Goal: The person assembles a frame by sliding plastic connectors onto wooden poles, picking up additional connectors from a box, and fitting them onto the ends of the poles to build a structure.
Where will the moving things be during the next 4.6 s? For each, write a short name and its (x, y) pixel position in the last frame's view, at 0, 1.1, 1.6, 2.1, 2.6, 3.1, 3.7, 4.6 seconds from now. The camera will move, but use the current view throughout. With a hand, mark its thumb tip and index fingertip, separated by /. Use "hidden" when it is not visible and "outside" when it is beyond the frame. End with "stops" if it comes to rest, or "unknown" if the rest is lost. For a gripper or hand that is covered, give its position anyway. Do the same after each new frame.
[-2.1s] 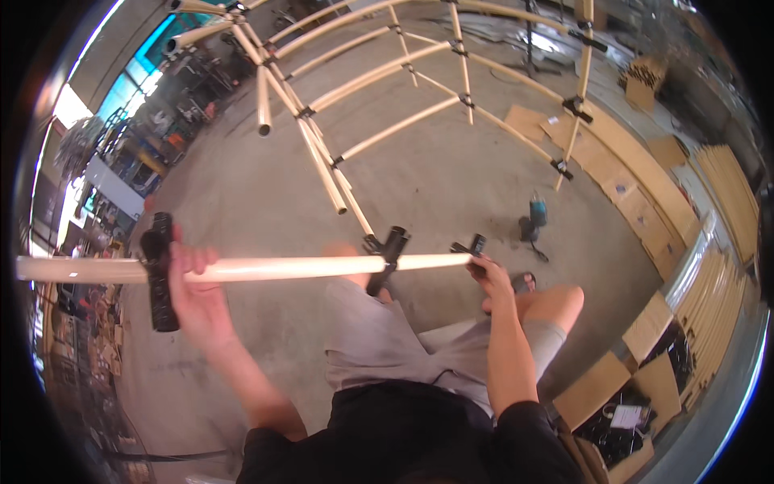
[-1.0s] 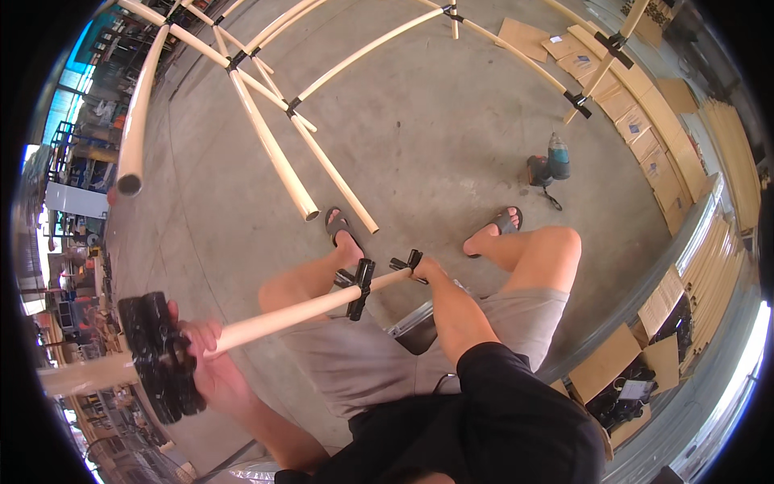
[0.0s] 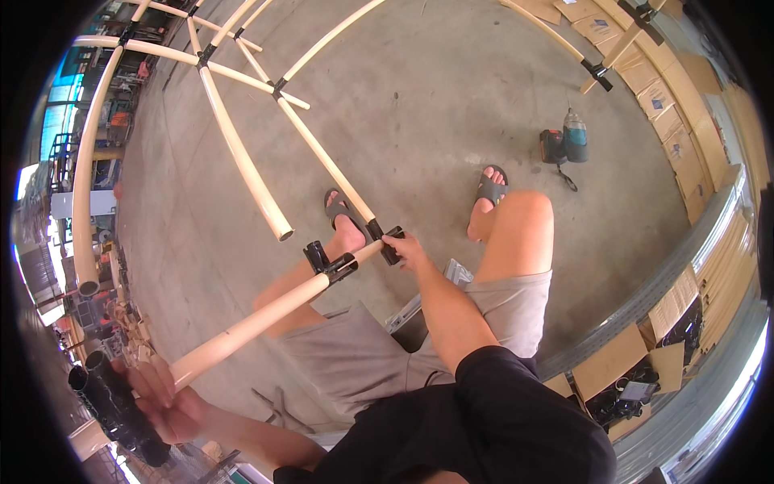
long beige pole: (236, 338) (217, 361) (254, 325) (263, 305) (266, 303) (270, 303) (288, 315) (273, 296)
black multi-socket connector: (386, 241) (365, 254) (381, 245) (381, 244) (383, 240) (385, 239) (385, 240) (380, 233)
black multi-socket connector: (334, 264) (348, 261) (373, 252) (374, 251) (377, 247) (379, 245) (385, 246) (379, 239)
black multi-socket connector: (131, 409) (122, 444) (177, 371) (189, 340) (196, 334) (202, 338) (229, 349) (210, 318)
black two-socket connector: (118, 414) (112, 449) (165, 378) (176, 346) (183, 341) (186, 344) (205, 361) (185, 325)
black two-socket connector: (106, 417) (103, 455) (151, 385) (161, 350) (167, 345) (170, 348) (173, 364) (157, 329)
left hand: (138, 400)/(114, 352) (135, 434)/(116, 419) (188, 355)/(171, 331) (203, 318)/(191, 297) (208, 317)/(199, 293) (210, 319)/(203, 299) (246, 341)/(235, 318) (220, 302)/(205, 276)
right hand: (380, 236)/(391, 236) (356, 256)/(356, 248) (380, 237)/(384, 238) (383, 235)/(394, 237) (387, 229)/(403, 231) (387, 225)/(405, 226) (384, 227)/(406, 230) (381, 218)/(394, 229)

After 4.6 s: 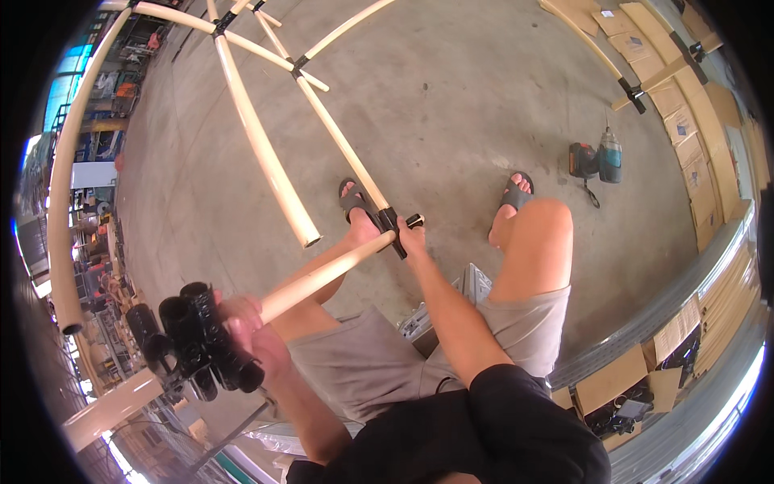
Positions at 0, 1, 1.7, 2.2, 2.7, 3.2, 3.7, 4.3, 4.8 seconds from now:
long beige pole: (284, 299) (263, 287) (261, 287) (260, 287) (259, 258) (263, 231) (281, 244) (331, 285) (321, 230)
black multi-socket connector: (395, 231) (411, 213) (406, 211) (401, 215) (398, 227) (397, 220) (392, 213) (403, 228) (403, 228)
black multi-socket connector: (394, 237) (405, 230) (402, 228) (398, 235) (380, 251) (379, 242) (387, 240) (399, 237) (380, 242)
black multi-socket connector: (223, 339) (264, 328) (265, 330) (262, 322) (272, 296) (268, 292) (299, 259) (308, 324) (336, 291)
black two-socket connector: (193, 347) (207, 319) (208, 321) (206, 320) (219, 291) (221, 291) (303, 250) (274, 337) (333, 262)
black two-socket connector: (160, 353) (219, 320) (219, 320) (216, 318) (212, 278) (209, 275) (250, 210) (209, 337) (324, 230)
left hand: (235, 320)/(215, 289) (274, 287)/(277, 285) (279, 289)/(272, 282) (276, 285)/(270, 275) (287, 263)/(284, 255) (281, 263)/(267, 240) (317, 265)/(291, 245) (307, 296)/(277, 269) (334, 262)/(323, 247)
right hand: (399, 216)/(411, 227) (396, 245)/(408, 221) (393, 239)/(401, 216) (391, 245)/(390, 220) (380, 242)/(375, 230) (387, 219)/(384, 220) (405, 206)/(396, 214) (400, 252)/(400, 219) (382, 253)/(384, 232)

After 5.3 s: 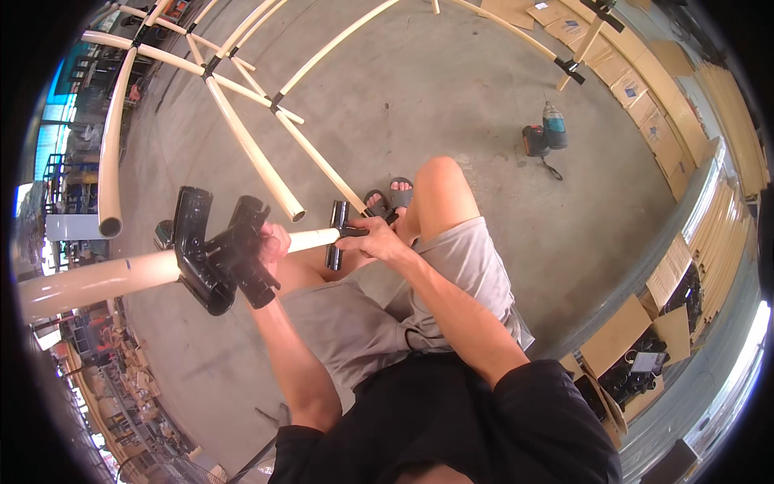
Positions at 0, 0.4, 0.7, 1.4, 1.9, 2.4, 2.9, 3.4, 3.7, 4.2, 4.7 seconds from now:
long beige pole: (290, 242) (282, 245) (282, 251) (285, 268) (288, 262) (287, 261) (279, 261) (273, 246) (239, 251) (283, 199) (279, 187)
black multi-socket connector: (342, 235) (316, 247) (324, 253) (328, 254) (323, 250) (323, 254) (328, 248) (316, 235) (326, 225) hidden hidden
black multi-socket connector: (250, 252) (243, 259) (250, 270) (265, 282) (258, 277) (258, 279) (260, 276) (250, 259) (261, 237) (311, 196) (291, 222)
black two-socket connector: (220, 260) (212, 273) (216, 283) (233, 295) (227, 288) (227, 289) (226, 282) (220, 259) (239, 239) (283, 204) (275, 211)
black two-socket connector: (196, 254) (190, 274) (200, 291) (225, 317) (212, 304) (214, 305) (218, 299) (201, 271) (227, 251) (292, 204) (221, 225)
left hand: (270, 243)/(269, 228) (262, 240)/(262, 237) (265, 245)/(271, 251) (282, 250)/(290, 266) (276, 246)/(281, 261) (277, 253)/(284, 266) (278, 253)/(283, 260) (263, 229)/(268, 233) (276, 222)/(278, 211) (311, 209)/(299, 202) (272, 204)/(272, 179)
right hand: (338, 244)/(338, 229) (326, 272)/(320, 230) (324, 275)/(326, 238) (322, 278)/(325, 248) (322, 273)/(328, 269) (318, 275)/(325, 272) (317, 268)/(327, 269) (309, 250)/(321, 241) (314, 245)/(328, 243) (257, 218)/(246, 136) (246, 240)/(210, 193)

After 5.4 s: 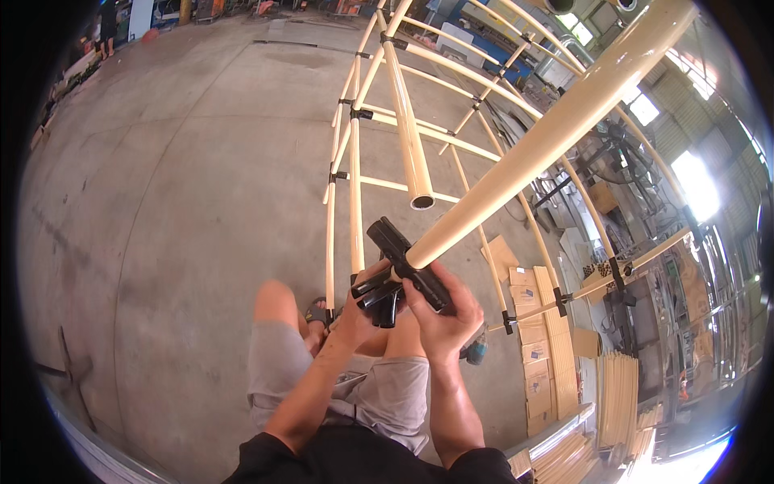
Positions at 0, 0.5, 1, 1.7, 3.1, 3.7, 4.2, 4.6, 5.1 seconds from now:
long beige pole: (405, 269) (401, 273) (399, 270) (407, 270) (400, 272) (443, 234) (444, 245) (442, 258) (448, 254)
black multi-socket connector: (386, 299) (391, 297) (393, 293) (389, 293) (374, 299) (429, 262) (426, 269) (419, 275) (429, 267)
black two-socket connector: (382, 286) (381, 285) (382, 282) (388, 275) (385, 276) (430, 233) (432, 237) (418, 244) (429, 253)
black two-socket connector: (409, 264) (414, 260) (416, 260) (547, 130) (544, 122) (547, 129) (550, 138) (547, 150) (553, 159)
left hand: (406, 303)/(392, 269) (410, 311)/(397, 266) (407, 304)/(403, 277) (373, 319)/(389, 267) (362, 317)/(397, 263) (445, 274)/(441, 232) (448, 282)/(447, 234) (442, 288)/(438, 237) (412, 251)/(432, 225)
right hand: (411, 284)/(433, 261) (419, 283)/(440, 254) (408, 271)/(415, 260) (544, 137)/(533, 131) (545, 137)/(521, 124) (529, 146)/(523, 122) (541, 156)/(524, 128) (532, 170)/(523, 143) (542, 182)/(528, 150)

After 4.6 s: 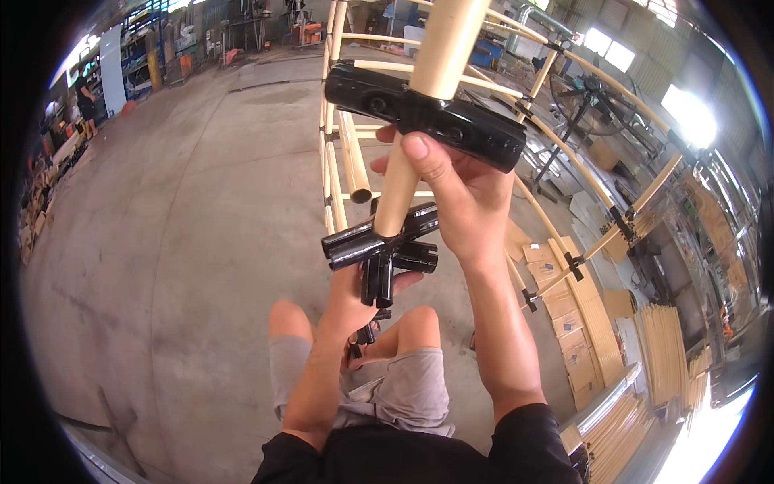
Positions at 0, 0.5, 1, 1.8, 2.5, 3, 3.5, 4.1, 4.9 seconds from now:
long beige pole: (386, 240) (393, 235) (392, 230) (395, 220) (393, 204) (391, 209) (383, 202) (381, 197) (375, 205)
black multi-socket connector: (388, 263) (393, 254) (396, 253) (395, 247) (393, 233) (395, 237) (392, 236) (389, 238) (393, 244)
black two-socket connector: (381, 236) (392, 241) (394, 245) (398, 233) (393, 215) (392, 221) (388, 220) (383, 218) (389, 218)
black two-socket connector: (424, 116) (440, 121) (435, 117) (434, 117) (428, 106) (438, 62) outside outside outside
left hand: (413, 271)/(399, 226) (374, 242)/(393, 217) (418, 263)/(394, 216) (429, 263)/(399, 210) (423, 242)/(388, 178) (405, 265)/(387, 206) (393, 258)/(387, 210) (390, 244)/(385, 180) (381, 249)/(393, 188)
right hand: (407, 139)/(406, 119) (428, 145)/(422, 123) (422, 141)/(424, 122) (420, 148)/(420, 128) (412, 119)/(417, 109) (421, 68)/(464, 47) outside outside outside

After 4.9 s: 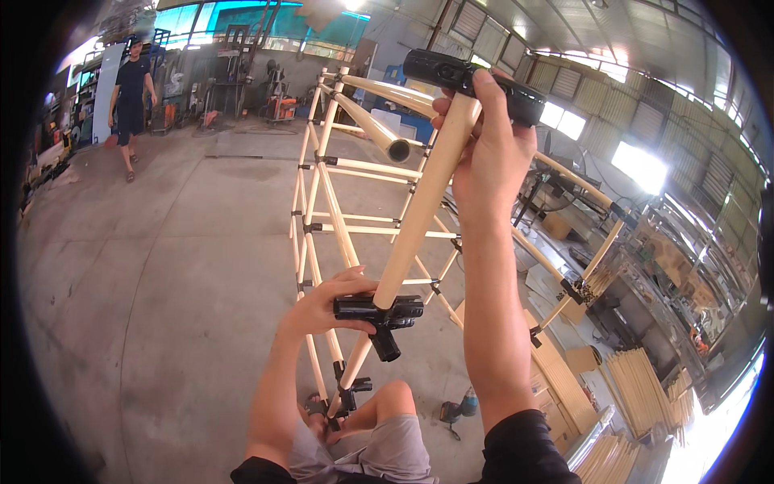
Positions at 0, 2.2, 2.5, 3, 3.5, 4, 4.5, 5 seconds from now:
long beige pole: (382, 302) (384, 310) (386, 304) (386, 302) (384, 310) (387, 299) (394, 294) (401, 296)
black two-socket connector: (379, 309) (387, 298) (393, 283) (393, 270) (392, 268) (399, 263) (402, 263) (389, 265)
left hand: (372, 333)/(381, 285) (358, 283)/(372, 263) (364, 269)/(377, 247) (376, 253)/(386, 227) (390, 259)/(404, 224) (375, 244)/(394, 218) (377, 243)/(397, 217) (354, 251)/(374, 219)
right hand: (485, 75)/(484, 73) (481, 77)/(480, 83) (469, 77)/(466, 92) (474, 72)/(465, 79) (480, 73)/(488, 71) (478, 76)/(480, 68) (476, 81)/(480, 76) (457, 92)/(460, 88)

